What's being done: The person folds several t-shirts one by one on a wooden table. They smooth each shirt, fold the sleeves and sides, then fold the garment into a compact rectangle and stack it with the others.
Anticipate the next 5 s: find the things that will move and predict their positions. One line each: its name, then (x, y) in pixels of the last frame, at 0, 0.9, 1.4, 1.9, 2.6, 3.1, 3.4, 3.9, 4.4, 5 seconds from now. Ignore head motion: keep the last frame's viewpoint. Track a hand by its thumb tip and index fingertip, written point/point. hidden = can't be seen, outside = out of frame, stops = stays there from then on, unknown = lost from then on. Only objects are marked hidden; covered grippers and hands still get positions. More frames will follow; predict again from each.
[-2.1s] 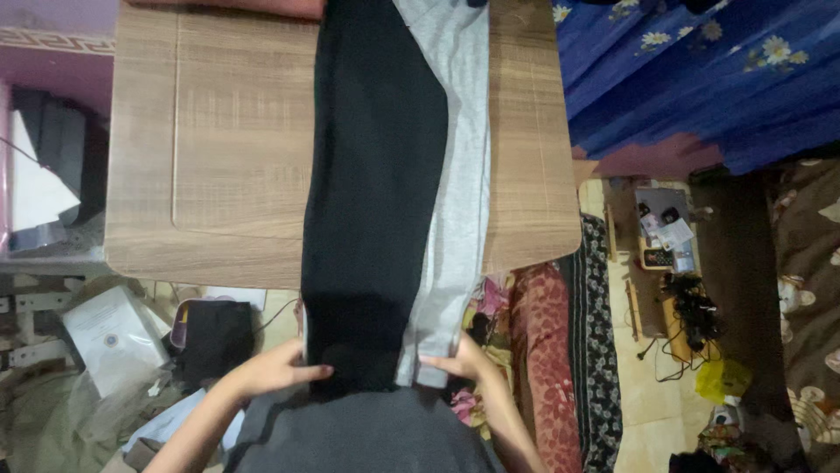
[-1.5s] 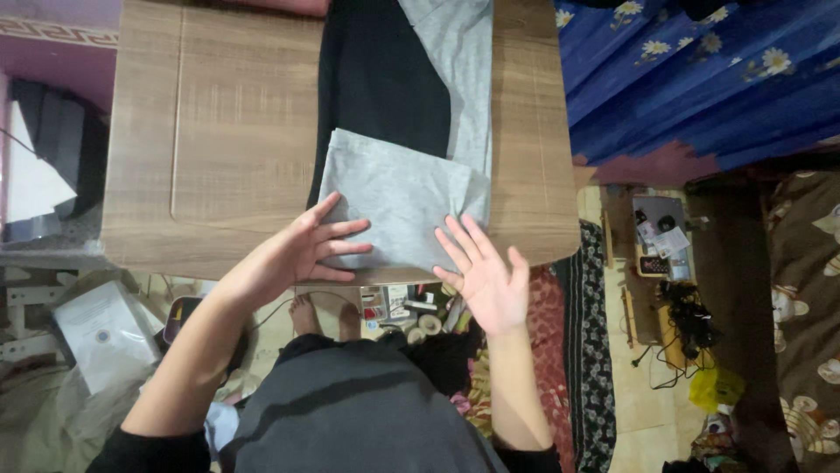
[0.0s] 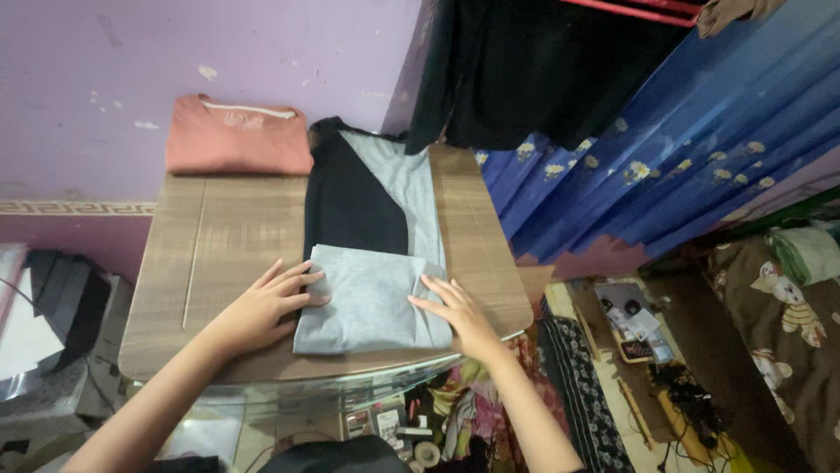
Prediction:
gray t-shirt with black sleeves and collar: (374, 246) (385, 253) (381, 249) (387, 248) (382, 249) (379, 244) (378, 262) (382, 258) (373, 256) (371, 265)
left hand: (294, 325)/(326, 300) (324, 272)/(315, 266) (338, 272)/(319, 250) (323, 249)/(316, 250) (376, 276)/(377, 238) (299, 262)/(339, 242) (301, 301)/(332, 280) (327, 270)/(301, 272) (364, 265)/(355, 226) (386, 332)/(383, 264)
right hand: (452, 326)/(411, 300) (451, 283)/(452, 278) (453, 276)/(464, 257) (456, 259)/(464, 237) (388, 274)/(390, 242) (455, 280)/(432, 248) (449, 290)/(430, 282) (450, 272)/(459, 267) (383, 250)/(389, 219) (432, 279)/(439, 265)

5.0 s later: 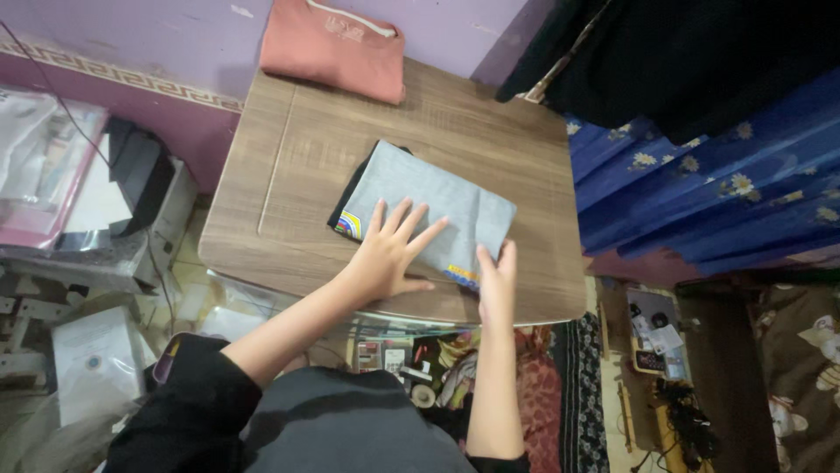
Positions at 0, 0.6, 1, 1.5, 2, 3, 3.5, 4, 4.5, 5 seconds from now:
gray t-shirt with black sleeves and collar: (427, 217) (380, 205) (356, 241) (360, 235) (334, 66) (323, 50) (317, 50) (319, 49) (310, 44) (313, 31)
left hand: (428, 286)/(445, 219) (346, 206)/(364, 199) (297, 318)/(320, 332) (309, 199)/(297, 177) (259, 13)/(264, 3) outside (304, 6)/outside (290, 2)/outside (312, 41)/outside (271, 17)/outside
right hand: (481, 247)/(490, 234) (311, 168)/(307, 133) (424, 256)/(439, 237) (428, 223)/(431, 235) (412, 60)/(415, 57) (391, 21)/(397, 23) (364, 25)/(372, 4) (367, 11)/(370, 9) outside (335, 43)/(344, 12)

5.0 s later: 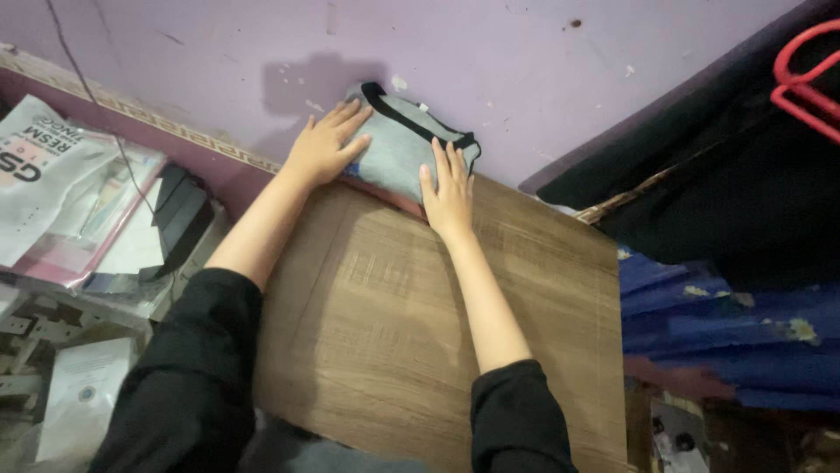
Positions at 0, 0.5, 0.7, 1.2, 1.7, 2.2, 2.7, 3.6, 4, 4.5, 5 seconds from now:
gray t-shirt with black sleeves and collar: (400, 148) (358, 161) stops
left hand: (368, 141)/(366, 107) (265, 306)/(255, 273) (154, 424)/(177, 406) outside outside outside outside outside outside outside outside
right hand: (423, 170)/(436, 141) (264, 247)/(257, 200) (77, 379)/(30, 338) outside outside outside outside (10, 295)/outside (161, 303)/(176, 312) (379, 276)/(396, 272) (420, 439)/(401, 378)

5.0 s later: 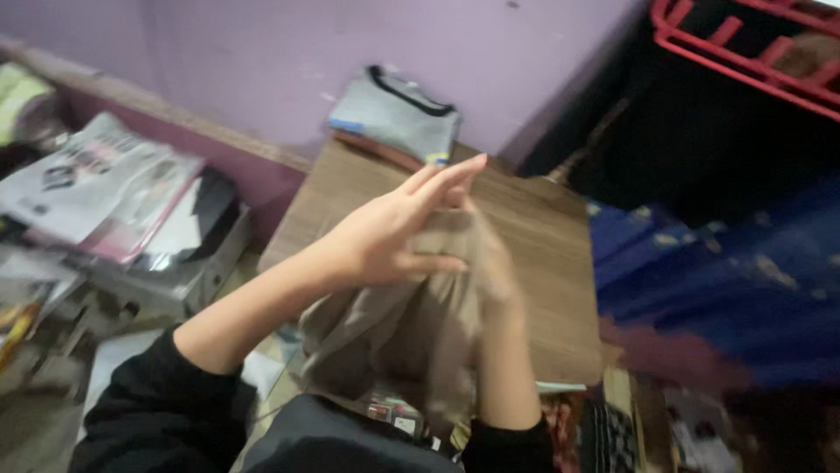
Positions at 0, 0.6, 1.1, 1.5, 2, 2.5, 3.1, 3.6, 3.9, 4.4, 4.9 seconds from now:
beige t-shirt: (400, 315) (418, 307) (384, 249) (404, 278) (417, 341) (442, 374) (459, 259) (462, 257) (452, 254) (447, 259) (450, 252)
left hand: (464, 270)/(482, 162) (484, 223)/(483, 202) (328, 117)/(311, 110) (303, 146)/(299, 132) (264, 278)/(264, 262) (260, 296)/(253, 287) (454, 242)/(450, 189) (435, 261)/(432, 221) (435, 303)/(432, 259) stops
right hand: (469, 214)/(451, 190) (457, 324)/(457, 306) (492, 345)/(536, 304) (623, 312)/(613, 302) (618, 372)/(615, 349) (655, 427)/(673, 438) (523, 235)/(552, 205) (529, 253)/(550, 238) (488, 210)/(505, 186) (470, 191)/(485, 167) (599, 274)/(616, 269)

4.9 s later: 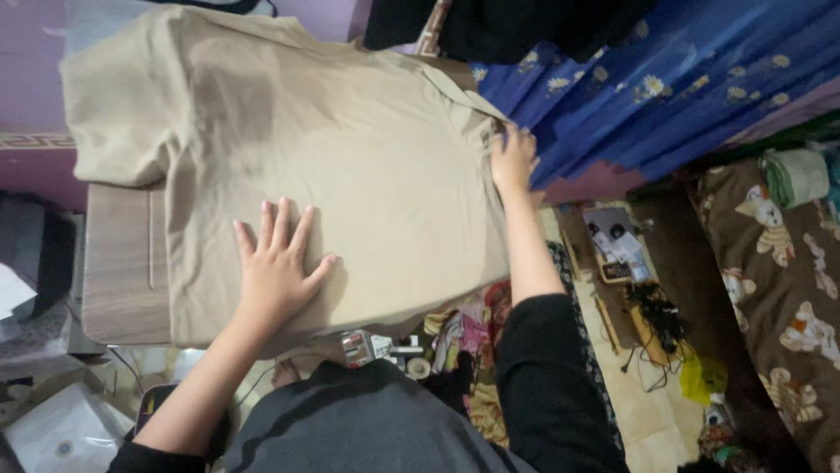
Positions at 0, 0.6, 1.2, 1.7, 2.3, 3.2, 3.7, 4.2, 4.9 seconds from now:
beige t-shirt: (328, 184) (331, 195) (325, 183) (325, 197) (327, 187) (316, 188) (305, 187) (310, 182) (301, 193)
left hand: (332, 259)/(307, 208) (311, 277)/(281, 222) (295, 303)/(262, 242) (320, 139)/(315, 138) (381, 100)/(367, 69) (361, 44)/(362, 26) (397, 91)/(393, 66) (404, 97)/(397, 65) (294, 134)/(264, 152)
right hand: (495, 140)/(509, 128) (492, 258)/(503, 235) (505, 126)/(502, 132) (358, 163)/(350, 129) (503, 295)/(535, 276) (404, 388)/(395, 348) (452, 333)/(462, 329) (439, 369)/(437, 362) (449, 269)/(442, 261)

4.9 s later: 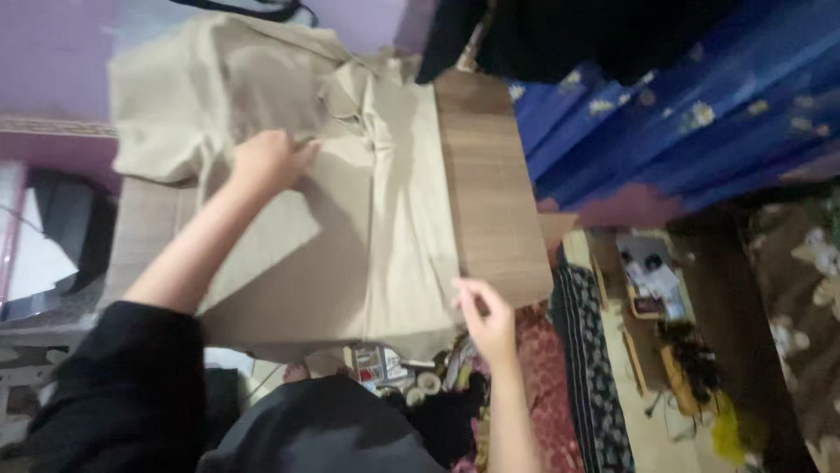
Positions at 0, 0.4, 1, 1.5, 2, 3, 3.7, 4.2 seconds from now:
beige t-shirt: (322, 204) (303, 179) (313, 166) (300, 162) (301, 164) (295, 159) (292, 163) (293, 168)
left hand: (320, 144)/(289, 158) (317, 79)/(315, 94) (305, 33)/(299, 32) (415, 126)/(416, 108) (287, 5)/(279, 11) (402, 134)/(391, 94) (363, 129)/(366, 110) (368, 143)/(375, 131)
right hand: (464, 293)/(457, 284) (391, 123)/(384, 110) (387, 129)/(387, 96) (432, 99)/(428, 85) (461, 89)/(442, 78) (428, 98)/(433, 80) (395, 59)/(431, 38) (371, 59)/(374, 62)

